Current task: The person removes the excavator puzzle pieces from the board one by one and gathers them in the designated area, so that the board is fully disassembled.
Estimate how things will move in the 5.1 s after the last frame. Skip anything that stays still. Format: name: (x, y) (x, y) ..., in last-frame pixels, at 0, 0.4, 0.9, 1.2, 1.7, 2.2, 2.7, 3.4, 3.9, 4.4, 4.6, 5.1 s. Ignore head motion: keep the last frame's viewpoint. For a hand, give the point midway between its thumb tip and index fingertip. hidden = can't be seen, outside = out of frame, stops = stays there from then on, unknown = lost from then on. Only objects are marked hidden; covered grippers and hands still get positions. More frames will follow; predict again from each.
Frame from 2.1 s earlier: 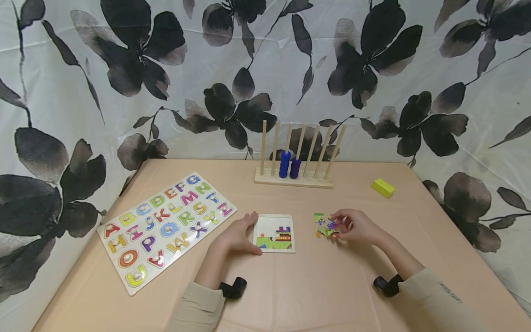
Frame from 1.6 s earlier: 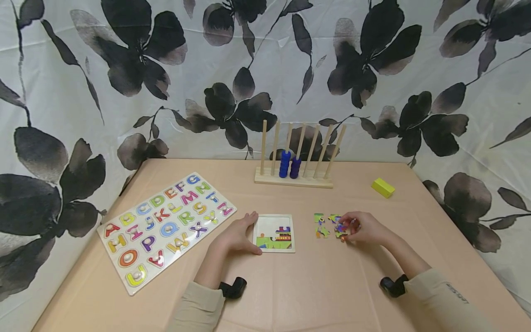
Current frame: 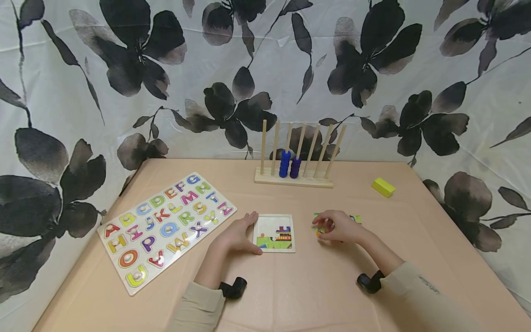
blue and dark red excavator puzzle piece: (284, 231) (284, 231) (284, 231) (285, 229) (284, 229) (286, 229) (298, 230) (329, 230) (350, 232) (358, 233) stops
right hand: (316, 233) (296, 234) (283, 234) (282, 235) (281, 235) (284, 233) (298, 233) (330, 233) (350, 236) (360, 237) stops

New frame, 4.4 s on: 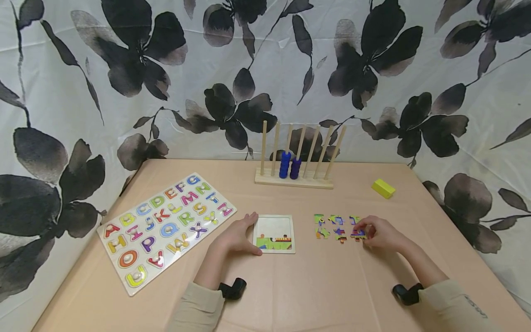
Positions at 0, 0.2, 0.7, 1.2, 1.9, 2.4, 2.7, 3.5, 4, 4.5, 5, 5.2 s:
green corner puzzle piece with blue patch: (262, 243) (262, 243) (262, 243) (262, 243) (262, 243) (262, 243) (262, 243) (262, 242) (263, 242) (264, 242) (278, 242) (288, 242)
right hand: (360, 238) (360, 238) (359, 237) (346, 235) (303, 235) (277, 235) (270, 237) (263, 244) (262, 244) (264, 245) (279, 244) (289, 244)

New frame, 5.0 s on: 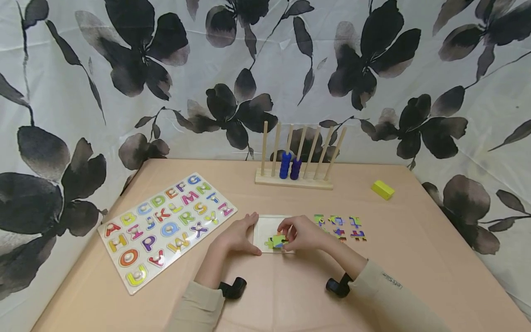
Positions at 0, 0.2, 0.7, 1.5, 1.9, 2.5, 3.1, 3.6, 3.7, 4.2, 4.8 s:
green corner puzzle piece with blue patch: (279, 242) (288, 242) (318, 249) (326, 251) (326, 250) hidden hidden hidden hidden hidden hidden
right hand: (280, 243) (289, 243) (321, 250) (328, 252) (324, 250) (293, 244) (274, 245) stops

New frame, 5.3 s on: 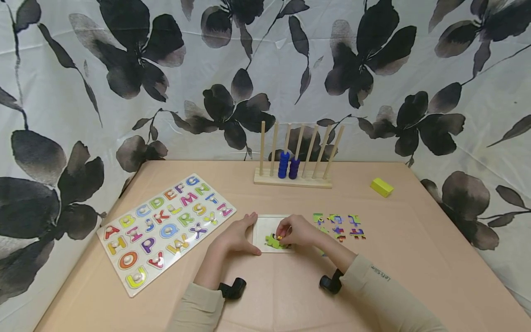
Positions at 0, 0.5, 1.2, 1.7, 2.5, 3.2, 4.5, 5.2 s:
green edge puzzle piece with tabs: (274, 242) (288, 239) (332, 244) (345, 249) stops
right hand: (277, 242) (292, 237) (335, 241) (346, 245) (331, 238) (291, 235) (283, 244) (290, 243)

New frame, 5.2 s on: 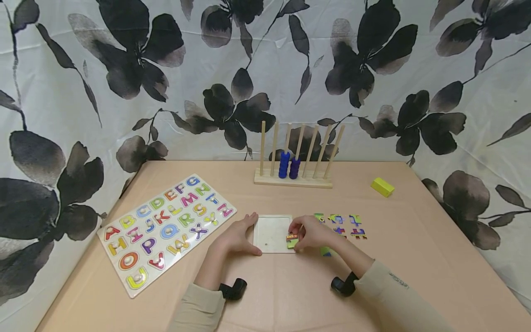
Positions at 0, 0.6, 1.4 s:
green and orange corner puzzle piece: (292, 242) (334, 241) (365, 249)
right hand: (290, 243) (334, 244) (364, 253)

